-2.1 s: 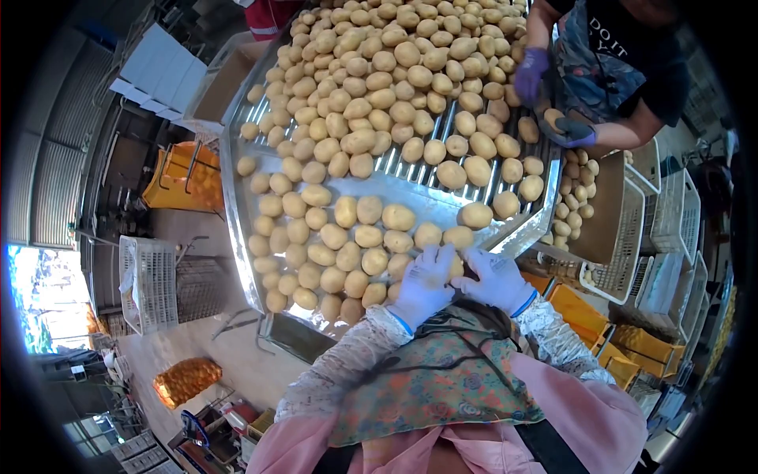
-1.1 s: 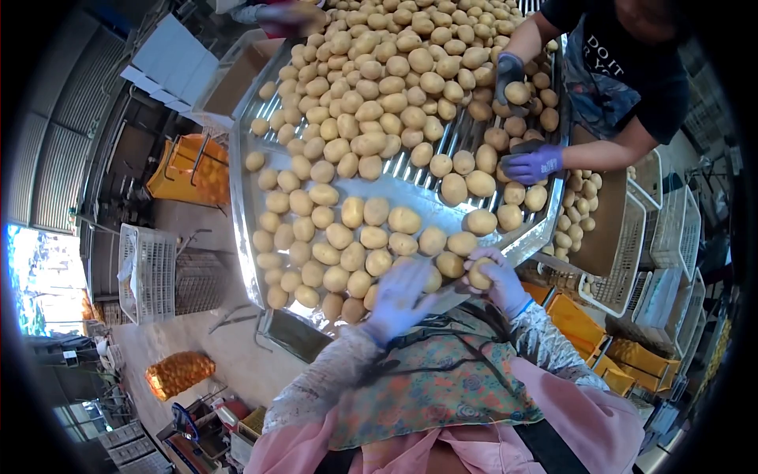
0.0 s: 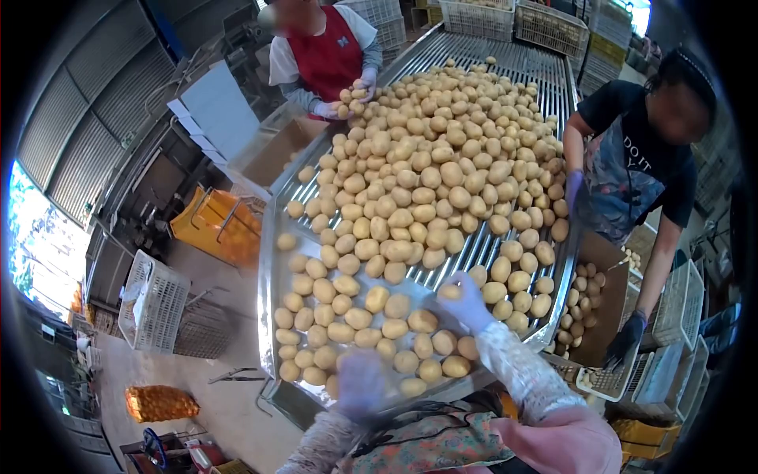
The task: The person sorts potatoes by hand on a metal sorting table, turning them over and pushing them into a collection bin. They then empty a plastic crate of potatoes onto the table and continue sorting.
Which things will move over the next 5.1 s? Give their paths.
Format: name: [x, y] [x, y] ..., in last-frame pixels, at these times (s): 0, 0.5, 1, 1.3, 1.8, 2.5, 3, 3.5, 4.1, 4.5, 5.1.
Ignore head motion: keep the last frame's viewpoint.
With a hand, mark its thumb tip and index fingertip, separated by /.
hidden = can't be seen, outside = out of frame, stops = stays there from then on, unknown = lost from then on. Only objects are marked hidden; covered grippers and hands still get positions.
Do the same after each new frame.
yellow potato: hidden hidden hidden hidden [502, 301] [502, 300] [553, 414] hidden hidden hidden hidden
yellow potato: hidden hidden hidden hidden hidden hidden hidden hidden hidden [487, 343] [529, 296]
bunch of loose potatoes: [367, 338] [374, 350] [368, 344] [368, 339] [381, 323] [390, 339] [365, 339] [371, 344] [376, 338] [375, 337] [381, 347]
left hand: [388, 382]/[380, 357] [408, 390]/[406, 360] [387, 377]/[374, 350] [388, 356]/[374, 331] [449, 305]/[446, 279] [435, 372]/[432, 350] [371, 351]/[350, 335] [358, 377]/[344, 355] [432, 353]/[413, 324] [401, 363]/[391, 336] [447, 390]/[454, 367]
right hand: [438, 298]/[446, 284] [565, 316]/[587, 302] [430, 376]/[417, 357] [466, 321]/[466, 297] [483, 350]/[488, 325] [495, 309]/[491, 294] [556, 412]/[563, 394] [436, 360]/[440, 335] [455, 347]/[456, 325] [479, 353]/[481, 342] [527, 310]/[523, 291]

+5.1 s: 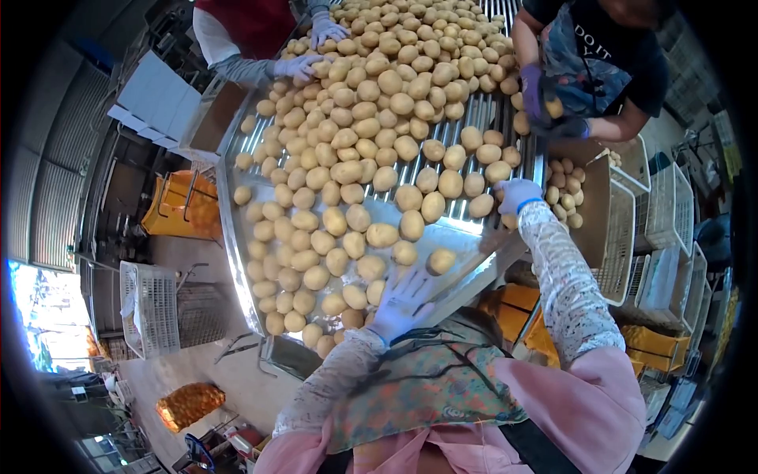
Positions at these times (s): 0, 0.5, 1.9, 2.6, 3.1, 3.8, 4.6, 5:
yellow potato: hidden hidden [480, 231] [484, 247] hidden hidden hidden hidden
bunch of loose potatoes: [349, 275] [347, 272] [330, 288] [338, 278] [347, 278] [353, 263] [351, 274] [354, 271]
left hand: [431, 308]/[433, 282] [376, 285]/[348, 267] [363, 305]/[349, 293] [457, 288]/[450, 253] [392, 280]/[366, 257] [412, 294]/[402, 261] [378, 297]/[359, 274] [415, 300]/[400, 271]
right hand: [502, 209]/[494, 190] [539, 198]/[549, 175] [402, 314]/[399, 307] [485, 236]/[483, 226] [436, 202]/[430, 171] [413, 141]/[428, 113] [465, 250]/[460, 224] [435, 235]/[426, 217]

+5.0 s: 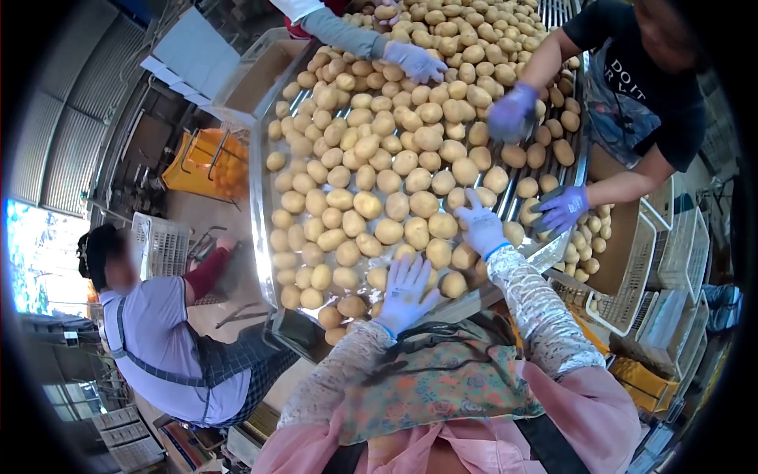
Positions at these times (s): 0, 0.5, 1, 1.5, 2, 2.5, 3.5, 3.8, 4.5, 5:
yellow potato: [465, 222] [546, 226] hidden hidden hidden hidden hidden hidden hidden hidden
yellow potato: hidden [457, 205] [444, 214] hidden hidden hidden hidden hidden hidden hidden
bunch of loose potatoes: [381, 255] [390, 251] [378, 256] [398, 276] [389, 257] [384, 248] [376, 250] [391, 252] [375, 259] [386, 247]
left hand: [436, 293]/[427, 263] [430, 260]/[405, 232] [409, 293]/[393, 267] [418, 255]/[413, 214] [539, 262]/[580, 166] [406, 281]/[389, 254] [390, 307]/[384, 280] [391, 305]/[370, 280] [405, 289]/[386, 262] [409, 288]/[387, 261]
right hand: [464, 232]/[459, 214] [540, 227]/[542, 208] [438, 228]/[454, 209] [599, 243]/[606, 236] [540, 193]/[539, 175] [552, 235]/[565, 223] [460, 287]/[450, 273] [463, 282]/[456, 267] stops

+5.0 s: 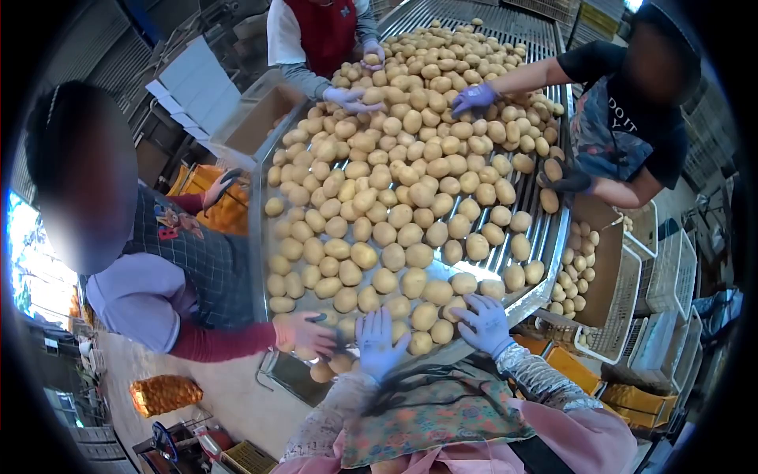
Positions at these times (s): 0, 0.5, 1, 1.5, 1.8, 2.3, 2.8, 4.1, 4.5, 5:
yellow potato: hidden [454, 252] [470, 274] hidden hidden hidden hidden hidden hidden hidden
yellow potato: hidden hidden hidden hidden hidden hidden hidden hidden [446, 207] [559, 369]
bunch of loose potatoes: [385, 296] [379, 303] [365, 306] [379, 311] [358, 315] [361, 317] [365, 310] [374, 303] [366, 298] [365, 306]
left hand: [407, 335]/[386, 310] [404, 338]/[385, 314] [366, 325]/[347, 303] [409, 334]/[400, 307] [374, 346]/[360, 323] [360, 374]/[360, 351] [394, 335]/[390, 309] [401, 346]/[382, 318] [376, 327]/[354, 306] [378, 313]/[369, 288]
right hand: [461, 326]/[456, 312] [452, 265]/[449, 250] [460, 288]/[463, 262] [500, 286]/[500, 266] [436, 276]/[437, 252] [448, 335]/[433, 303] [436, 343]/[422, 333] [414, 235]/[416, 230] [441, 220]/[441, 197] [552, 363]/[555, 343]

